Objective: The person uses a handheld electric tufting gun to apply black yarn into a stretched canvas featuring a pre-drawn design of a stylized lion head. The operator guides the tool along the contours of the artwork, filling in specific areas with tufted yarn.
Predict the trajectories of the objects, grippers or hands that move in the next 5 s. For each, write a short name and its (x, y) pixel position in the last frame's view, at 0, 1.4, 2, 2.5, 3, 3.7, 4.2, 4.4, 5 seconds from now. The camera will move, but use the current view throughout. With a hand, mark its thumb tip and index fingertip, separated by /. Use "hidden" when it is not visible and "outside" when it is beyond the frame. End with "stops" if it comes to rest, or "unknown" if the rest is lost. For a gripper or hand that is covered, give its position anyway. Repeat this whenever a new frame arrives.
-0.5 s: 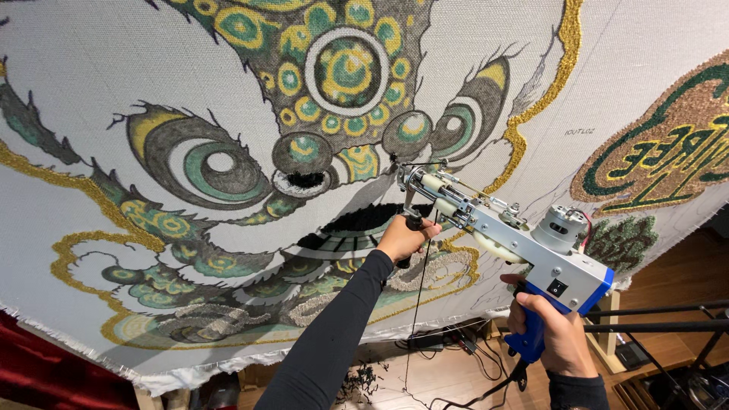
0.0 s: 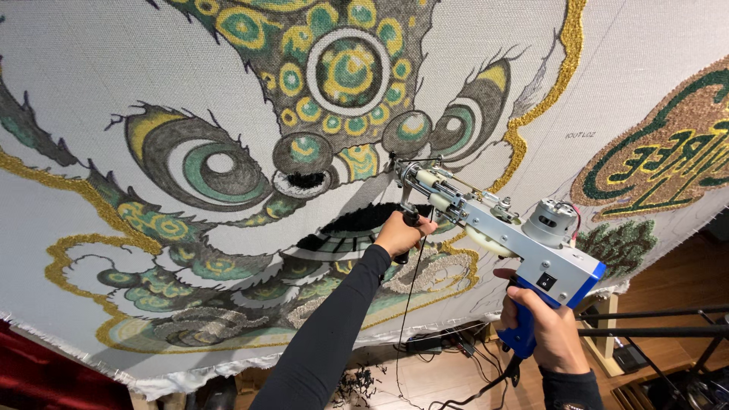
white and blue electric tufting gun: (513, 239) (475, 237) (480, 237) (526, 248) (525, 255) (512, 245) (499, 238) (475, 237) (469, 236)
left hand: (436, 226)/(432, 227) (419, 202)/(411, 206) (424, 203)/(416, 207) (444, 220)/(444, 219) (446, 228)/(445, 225) (437, 226)/(437, 227) (433, 219)/(430, 219) (422, 209)/(419, 207) (413, 202)/(410, 196)
right hand: (513, 290)/(501, 275) (465, 287)/(463, 281) (472, 284)/(469, 272) (532, 302)/(520, 285) (531, 312)/(515, 292) (517, 299)/(504, 281) (499, 288)/(492, 275) (473, 283)/(469, 274) (461, 281)/(459, 279)

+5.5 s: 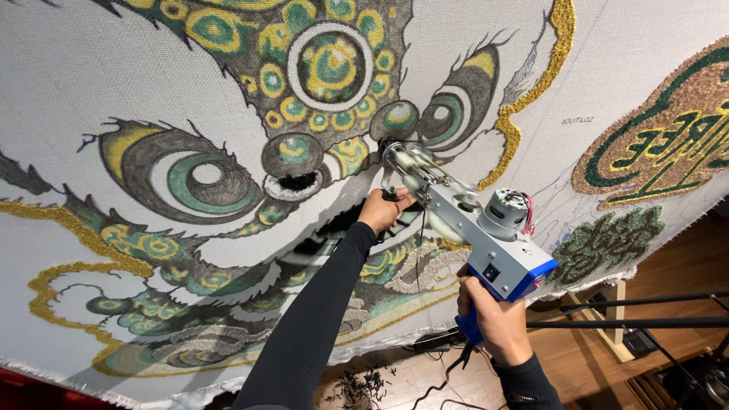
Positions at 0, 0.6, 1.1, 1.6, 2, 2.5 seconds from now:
white and blue electric tufting gun: (474, 232) (479, 233) (525, 242) (529, 248) (523, 244) (521, 242)
left hand: (412, 200)/(409, 195) (417, 204)/(411, 194) (439, 215)/(440, 215) (446, 222)/(444, 225) stops
right hand: (467, 280)/(464, 277) (474, 282)/(466, 273) (532, 298)/(516, 279) (539, 308)/(521, 287) (531, 305)/(514, 284) (528, 300)/(511, 281)

